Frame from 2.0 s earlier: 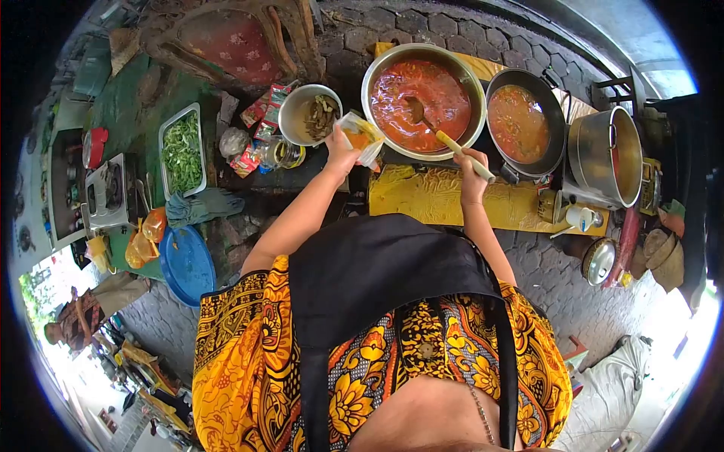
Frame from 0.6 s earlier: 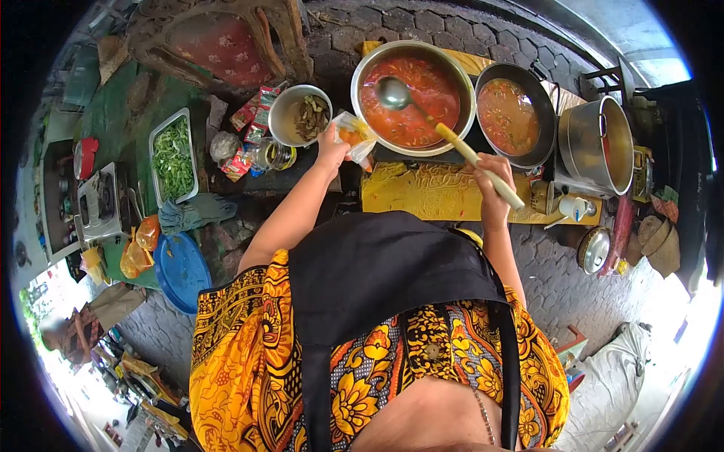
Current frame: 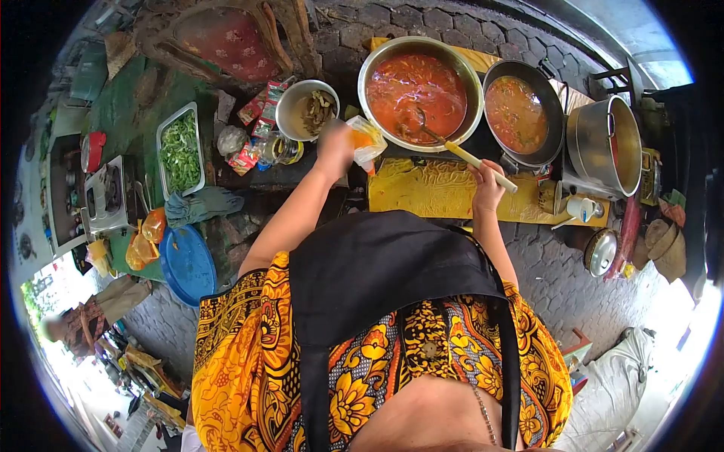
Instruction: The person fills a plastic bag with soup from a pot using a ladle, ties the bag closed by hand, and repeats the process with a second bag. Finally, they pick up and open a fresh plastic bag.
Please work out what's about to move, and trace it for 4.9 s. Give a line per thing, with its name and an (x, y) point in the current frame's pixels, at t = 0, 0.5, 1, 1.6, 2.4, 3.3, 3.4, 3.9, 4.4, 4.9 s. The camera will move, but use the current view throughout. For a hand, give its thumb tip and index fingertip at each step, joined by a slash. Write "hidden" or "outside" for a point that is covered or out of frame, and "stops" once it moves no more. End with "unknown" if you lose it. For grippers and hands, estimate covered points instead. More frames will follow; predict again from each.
metal ladle with yellow handle: (450, 146) (458, 142) (430, 156) (463, 137) (455, 136) (440, 144) (456, 139) (451, 155) (453, 149) (430, 150)
left hand: (351, 147)/(352, 127) (356, 149)/(351, 123) (363, 141)/(347, 113) (353, 144)/(339, 115) (355, 141)/(343, 112) stops
right hand: (484, 166)/(485, 163) (504, 171)/(503, 167) (472, 190)/(473, 180) (477, 161)/(480, 157) (495, 162)/(496, 160) (471, 189)/(474, 182) (479, 177)/(483, 171) (480, 177)/(481, 173) (496, 174)/(495, 171) (475, 181)/(476, 174)

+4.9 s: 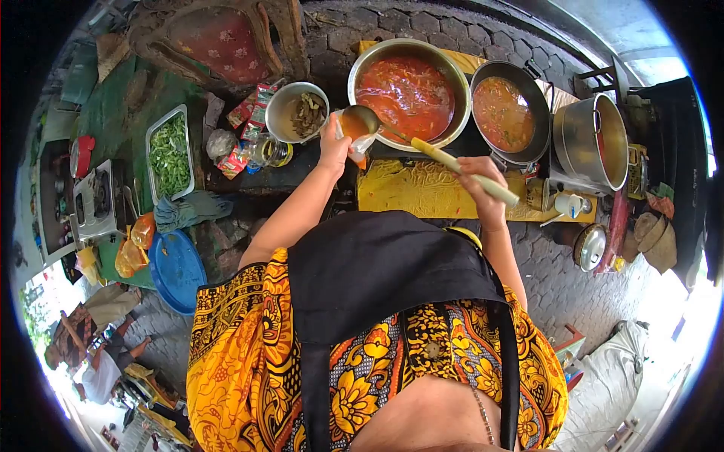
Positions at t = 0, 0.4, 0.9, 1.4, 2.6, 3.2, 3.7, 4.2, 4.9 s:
metal ladle with yellow handle: (423, 146) (426, 124) (388, 132) (386, 130) (403, 137) (439, 148) (442, 147) (444, 150) (451, 136)
left hand: (348, 141)/(336, 114) (347, 145)/(335, 116) (353, 149)/(341, 119) (348, 143)/(338, 134) (350, 136)/(357, 134) (339, 134)/(344, 126) (348, 139)/(340, 124) (355, 142)/(342, 122) (341, 139)/(329, 115)
right hand: (468, 176)/(468, 169) (438, 157)/(439, 150) (370, 162)/(369, 156) (374, 164)/(371, 155) (393, 170)/(395, 160) (469, 157)/(465, 161) (487, 166)/(484, 170) (503, 166)/(496, 168) (477, 160)/(476, 160)

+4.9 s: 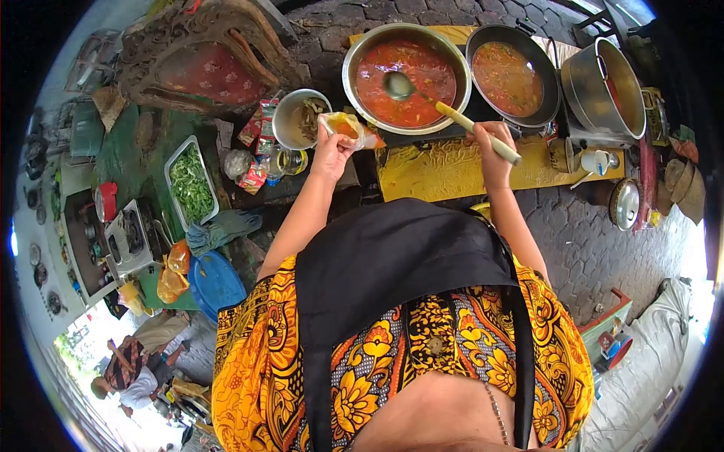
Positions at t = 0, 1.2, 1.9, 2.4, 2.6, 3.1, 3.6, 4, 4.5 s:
metal ladle with yellow handle: (446, 111) (435, 125) (438, 116) (438, 129) (440, 129) (446, 125) (422, 136) (444, 116) (443, 126)
clear plastic soup bag: (351, 131) (357, 135) (353, 132) (353, 136) (353, 136) (360, 136) (366, 135) (357, 128) (357, 132)
right hand: (478, 130)/(478, 130) (498, 130)/(491, 134) (466, 142)/(468, 139) (470, 134)/(468, 136) (483, 136)/(481, 139) (503, 134)/(499, 137) (469, 150)/(470, 148) (475, 139)/(477, 137) (469, 132)/(468, 133)

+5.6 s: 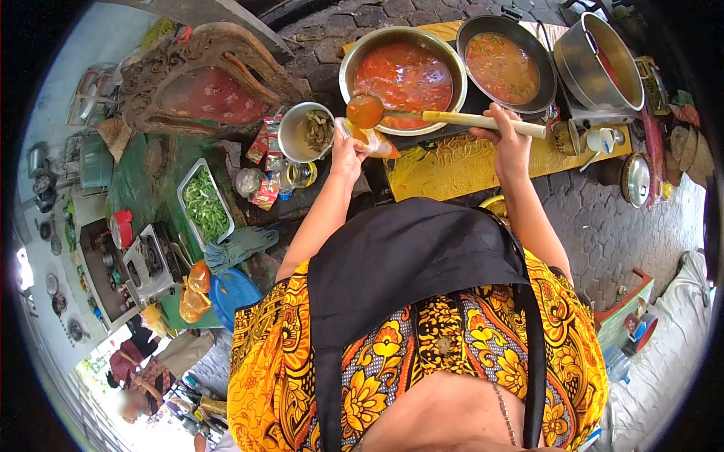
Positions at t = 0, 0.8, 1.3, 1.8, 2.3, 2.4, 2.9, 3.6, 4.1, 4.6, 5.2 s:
metal ladle with yellow handle: (437, 116) (441, 113) (442, 125) (446, 123) (436, 122) (435, 126) (409, 147) (437, 116) (440, 124) (442, 113) (413, 125)
left hand: (358, 143)/(341, 120) (347, 146)/(329, 124) (345, 142)/(331, 123) (346, 142)/(331, 124) (354, 142)/(339, 121) (355, 140)/(341, 119) (353, 139)/(333, 119) (342, 139)/(323, 120) (345, 142)/(326, 121) (349, 143)/(332, 123) (352, 136)/(334, 115)
right hand: (498, 108)/(492, 112) (467, 127)/(469, 125) (475, 126)/(473, 128) (496, 124)/(493, 128) (501, 111)/(496, 116) (496, 111)/(490, 117) (439, 184)/(438, 173) (459, 121)/(461, 123) (482, 123)/(480, 128) (501, 110)/(497, 114) (441, 124)/(442, 124)

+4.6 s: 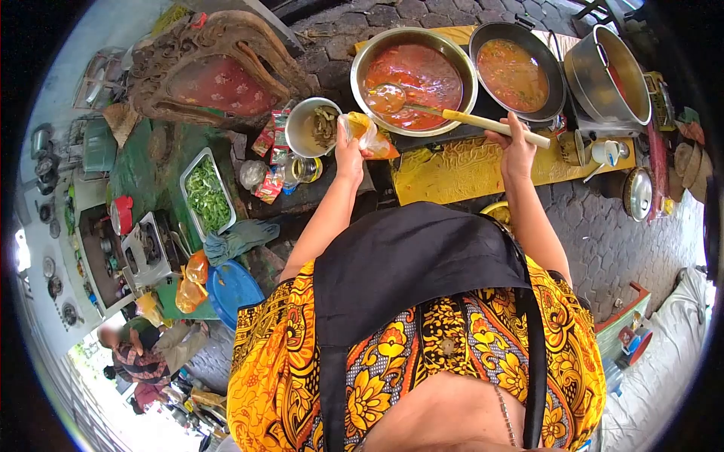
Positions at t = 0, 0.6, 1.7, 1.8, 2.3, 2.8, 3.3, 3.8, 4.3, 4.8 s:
metal ladle with yellow handle: (454, 115) (425, 124) (449, 126) (449, 127) (453, 122) (453, 120) (445, 123) (434, 122) (447, 92) (447, 92)
clear plastic soup bag: (370, 137) (378, 140) (370, 137) (370, 136) (360, 141) (335, 173) (329, 183) stops
left hand: (358, 140)/(342, 119) (362, 133)/(345, 112) (354, 138)/(339, 116) (355, 139)/(340, 116) (343, 148)/(332, 126) (320, 175)/(318, 164) (308, 184)/(312, 181) (305, 188)/(307, 186) (308, 186)/(312, 185) (310, 177)/(314, 185)
right hand: (513, 116)/(508, 120) (456, 126)/(456, 126) (475, 127)/(476, 131) (480, 127)/(479, 132) (502, 125)/(498, 129) (492, 121)/(489, 126) (470, 134)/(471, 137) (447, 139)/(449, 134) (444, 146)/(443, 148) (378, 168)/(379, 157)

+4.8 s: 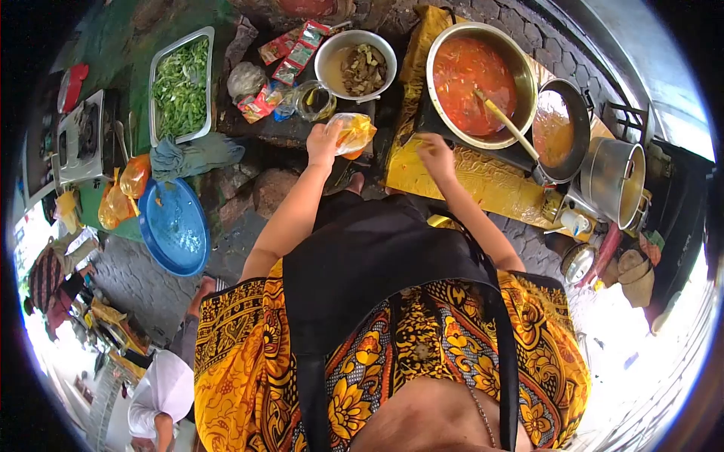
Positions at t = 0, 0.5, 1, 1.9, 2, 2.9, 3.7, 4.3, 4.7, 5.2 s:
metal ladle with yellow handle: (498, 114) (498, 114) (498, 114) (498, 114) (498, 114) (502, 124) (507, 139) (495, 125) (502, 135) (502, 148)
clear plastic soup bag: (353, 133) (349, 133) (358, 133) (364, 134) (364, 133) (369, 134) (367, 134) (370, 137) (374, 139) (376, 137)
left hand: (338, 122)/(335, 131) (330, 119)/(334, 120) (344, 114)/(346, 114) (346, 112)/(351, 111) (344, 113)/(349, 113) (354, 110)/(359, 112) (353, 111)/(357, 110) (352, 116)/(358, 115) (361, 117)/(366, 115) (364, 114)/(368, 110)
right hand: (418, 151)/(422, 139) (362, 159)/(359, 151) (373, 155)/(367, 145) (528, 154)/(525, 155) (535, 147)/(529, 148) (531, 149)/(527, 144) (528, 169)/(528, 163) (524, 151)/(519, 146) (539, 172)/(531, 166) (549, 191)/(539, 182)

